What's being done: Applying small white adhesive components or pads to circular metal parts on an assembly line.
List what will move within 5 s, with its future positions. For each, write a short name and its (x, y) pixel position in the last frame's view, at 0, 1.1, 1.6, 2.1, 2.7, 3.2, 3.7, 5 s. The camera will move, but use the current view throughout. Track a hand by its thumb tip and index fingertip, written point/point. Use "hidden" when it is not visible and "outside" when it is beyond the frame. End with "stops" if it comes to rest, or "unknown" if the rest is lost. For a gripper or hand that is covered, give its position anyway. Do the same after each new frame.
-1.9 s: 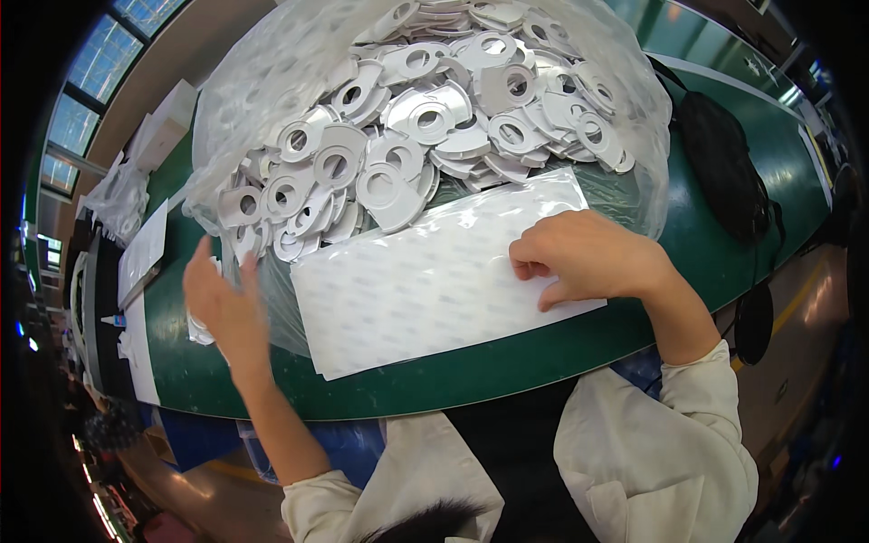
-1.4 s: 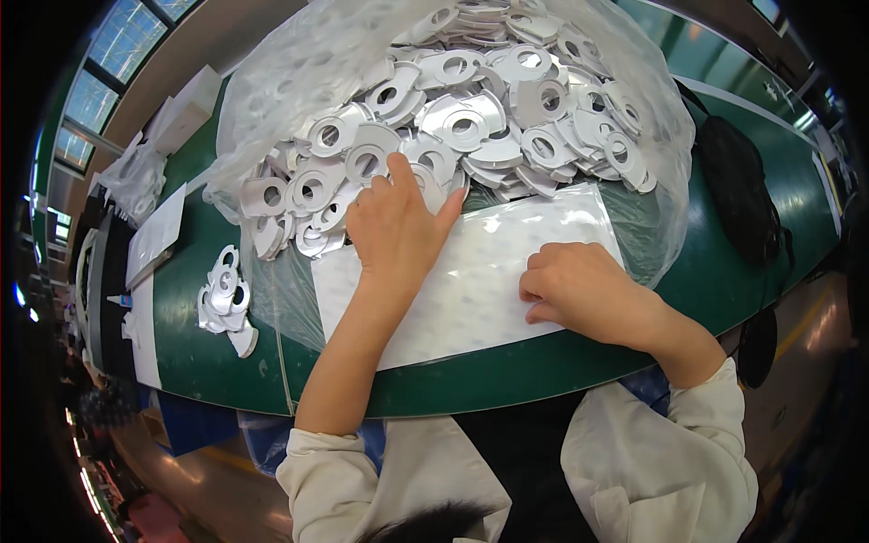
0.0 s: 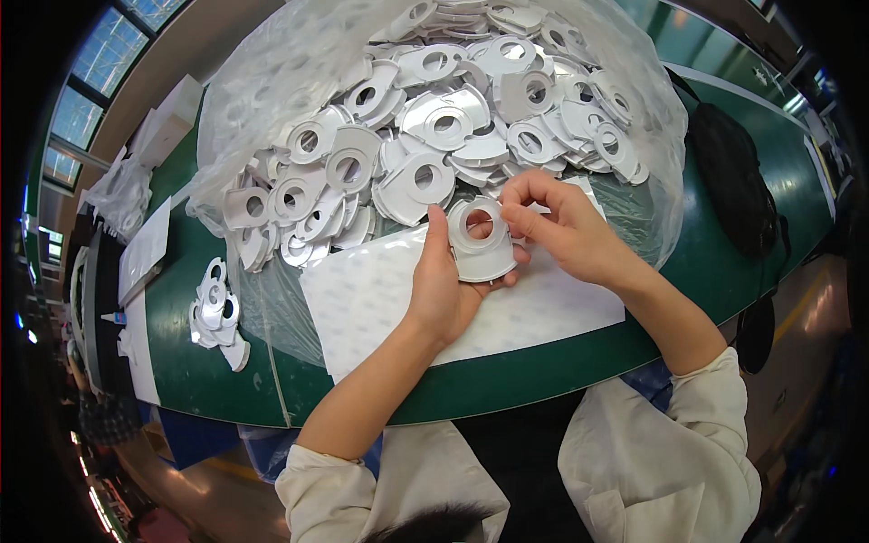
silver metal ring plate: (481, 240) (481, 242) (480, 242) (481, 243) (480, 241) (480, 242) (496, 251) (192, 316)
left hand: (428, 206)/(498, 215) (428, 206)/(496, 220) (427, 206)/(495, 219) (429, 205)/(497, 219) (429, 205)/(496, 218) (424, 205)/(494, 216) (439, 208)/(523, 233) (193, 307)/(162, 305)

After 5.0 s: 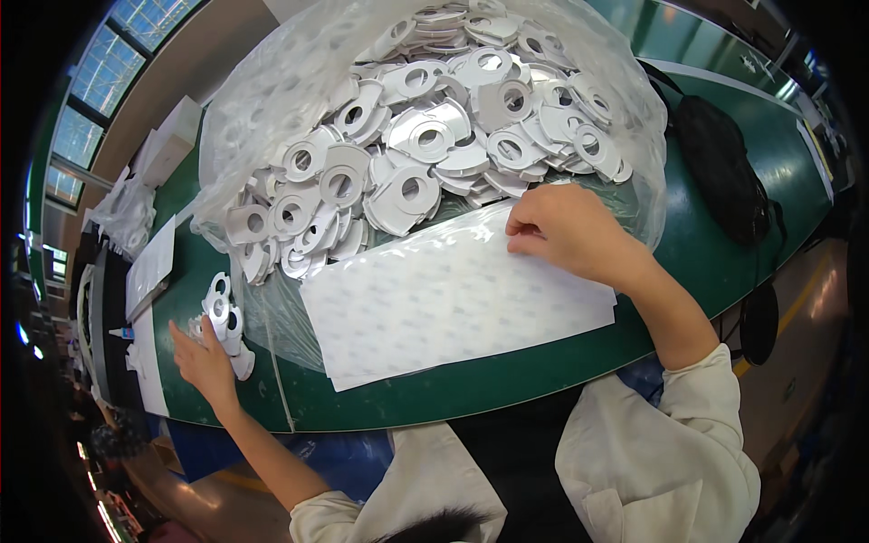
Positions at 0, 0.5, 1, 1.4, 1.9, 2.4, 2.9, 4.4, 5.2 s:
silver metal ring plate: (405, 198) (405, 198) (405, 198) (407, 197) (447, 225) (458, 233) (463, 236) stops
left hand: (201, 319)/(171, 318) (404, 230)/(373, 180) (423, 223)/(391, 169) (419, 223)/(386, 165) (408, 208)/(458, 198) (411, 208)/(472, 209) (420, 208)/(481, 218) (418, 208)/(479, 220) (472, 227)/(484, 226)
right hand: (521, 248)/(523, 232) (521, 255)/(523, 229) (521, 260)/(521, 233) (516, 256)/(515, 231) (521, 258)/(524, 250) (504, 229)/(508, 226) (485, 220)/(489, 218) (487, 222)/(491, 221) (494, 219)/(496, 214)

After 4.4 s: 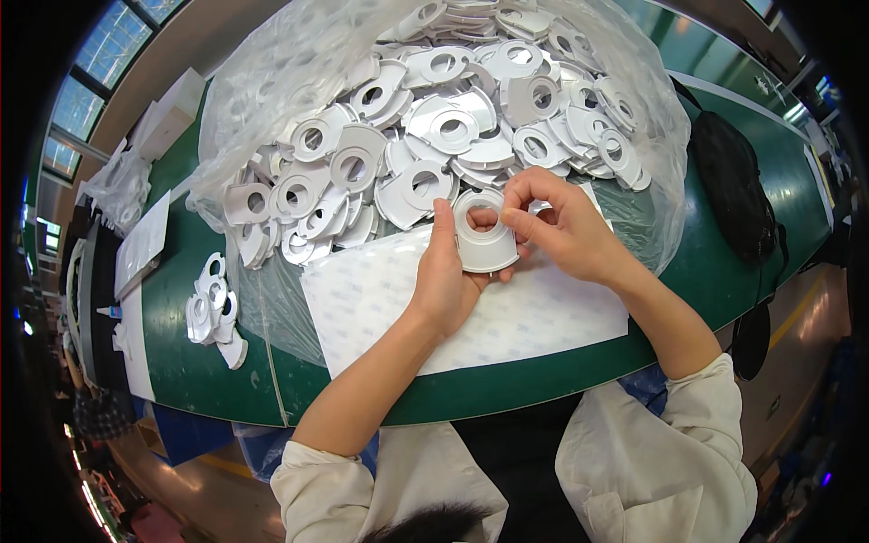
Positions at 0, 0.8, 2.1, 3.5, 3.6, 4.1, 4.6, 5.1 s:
silver metal ring plate: (485, 232) (482, 235) (505, 254) (219, 293) stops
silver metal ring plate: (417, 190) (417, 190) (417, 190) (417, 190) (417, 190) (428, 185) (405, 170) (462, 214)
left hand: (434, 198)/(497, 216) (492, 222)/(503, 223) (450, 196)/(528, 225) (199, 278)/(158, 275) (231, 256)/(186, 240) (420, 216)/(408, 160) (433, 209)/(399, 147) (423, 192)/(479, 191)
right hand: (507, 219)/(511, 218) (516, 217)/(519, 212) (509, 217)/(535, 219) (513, 314)/(501, 282) (517, 305)/(503, 275) (517, 296)/(504, 268) (517, 294)/(503, 267) (521, 298)/(521, 287)

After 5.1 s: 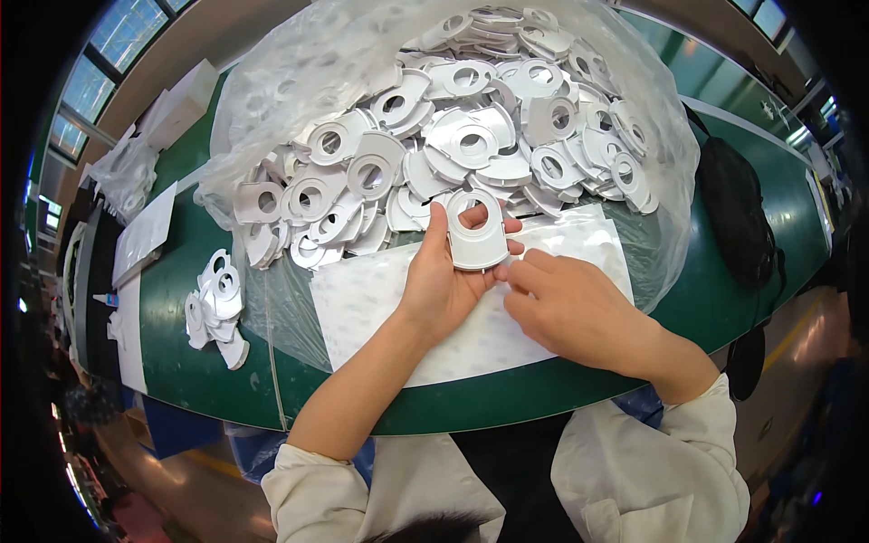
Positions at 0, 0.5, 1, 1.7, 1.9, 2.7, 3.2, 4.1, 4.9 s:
silver metal ring plate: (477, 229) (485, 241) (487, 244) (486, 244) (486, 244) (486, 245) (486, 244) (499, 257) (496, 258)
left hand: (438, 205)/(493, 207) (440, 206)/(502, 224) (442, 204)/(506, 224) (445, 207)/(504, 224) (443, 206)/(507, 224) (441, 208)/(505, 225) (442, 206)/(503, 226) (451, 210)/(525, 248) (443, 203)/(513, 245)
right hand: (529, 314)/(530, 303) (521, 222)/(521, 222) (509, 224)/(509, 227) (508, 225)/(511, 227) (508, 225)/(510, 228) (508, 225)/(510, 228) (509, 230)/(514, 221) (515, 222)/(522, 229) (517, 230)/(525, 224)

